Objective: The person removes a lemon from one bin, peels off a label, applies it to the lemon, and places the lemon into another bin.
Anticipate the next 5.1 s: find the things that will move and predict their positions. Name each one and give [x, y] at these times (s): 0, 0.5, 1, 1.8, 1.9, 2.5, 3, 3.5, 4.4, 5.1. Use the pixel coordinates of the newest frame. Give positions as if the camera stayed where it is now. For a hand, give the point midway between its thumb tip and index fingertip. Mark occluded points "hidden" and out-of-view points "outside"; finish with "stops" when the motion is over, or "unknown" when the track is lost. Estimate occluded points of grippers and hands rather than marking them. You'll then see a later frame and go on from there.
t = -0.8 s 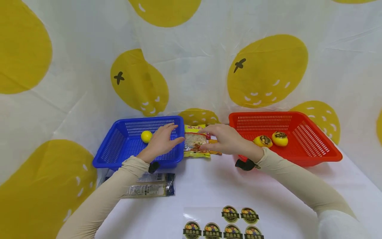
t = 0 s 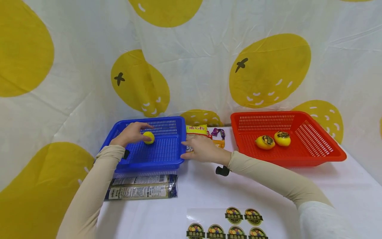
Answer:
yellow lemon: [149, 137] [148, 137] [149, 137] [150, 138] [150, 138] [151, 138] [152, 139] [154, 136] [171, 132] [206, 153]
left hand: [155, 134] [150, 136] [152, 137] [154, 139] [154, 139] [155, 139] [156, 140] [160, 137] [177, 134] [212, 155]
right hand: [185, 150] [183, 154] [183, 155] [183, 155] [183, 155] [184, 155] [184, 154] [184, 155] [195, 157] [214, 156]

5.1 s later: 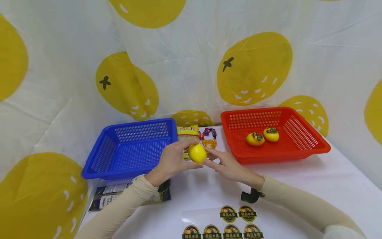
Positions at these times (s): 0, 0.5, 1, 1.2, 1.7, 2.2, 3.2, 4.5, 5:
yellow lemon: [198, 153] [207, 164] [211, 172] [211, 176] [211, 180] [211, 180] [210, 179] stops
left hand: [204, 155] [214, 165] [213, 174] [213, 174] [211, 177] [211, 179] [209, 176] [222, 210] [226, 212]
right hand: [207, 156] [212, 162] [213, 171] [215, 175] [214, 180] [215, 181] [216, 179] [237, 213] [238, 215]

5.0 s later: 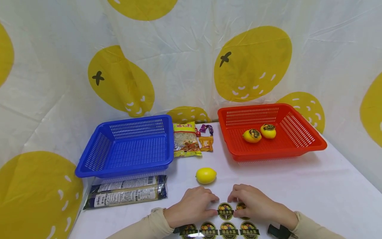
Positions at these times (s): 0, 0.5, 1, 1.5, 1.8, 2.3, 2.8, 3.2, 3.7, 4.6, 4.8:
round black and gold fruit label: [225, 211] [225, 211] [226, 212] [226, 213] [226, 214] [226, 214] [225, 213] [223, 211] [218, 201] [210, 195] [209, 194]
left hand: [223, 210] [224, 211] [225, 211] [228, 214] [228, 214] [226, 213] [224, 213] [223, 211] [217, 202] [208, 195] [207, 193]
right hand: [234, 212] [235, 212] [235, 212] [234, 212] [234, 212] [234, 212] [234, 212] [234, 213] [232, 202] [215, 175] [212, 176]

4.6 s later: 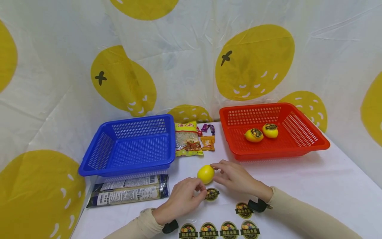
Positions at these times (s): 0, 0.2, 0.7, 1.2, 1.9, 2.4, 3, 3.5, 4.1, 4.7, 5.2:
round black and gold fruit label: [211, 195] [211, 193] [206, 185] [203, 177] [204, 173] stops
left hand: [210, 194] [209, 192] [204, 185] [202, 172] [202, 171] [203, 170] [209, 172] stops
right hand: [216, 174] [213, 176] [210, 175] [207, 177] [207, 177] [207, 177] [208, 176] [211, 172] [212, 174] [214, 175] [212, 172]

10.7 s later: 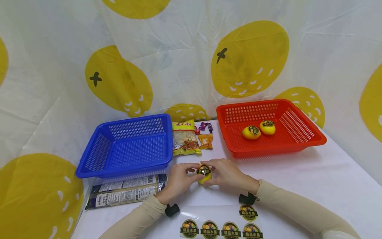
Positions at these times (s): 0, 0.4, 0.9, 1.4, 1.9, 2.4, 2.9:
yellow lemon: [204, 175] [205, 175] [210, 171] [234, 167] [266, 149] [267, 132] [251, 120]
round black and gold fruit label: [204, 171] [204, 171] [210, 168] [235, 164] [268, 145] [269, 128] [251, 117]
left hand: [206, 171] [207, 170] [206, 166] [217, 157] [235, 148] [241, 149] [241, 148]
right hand: [206, 175] [205, 176] [212, 173] [236, 169] [270, 149] [270, 132] [253, 120]

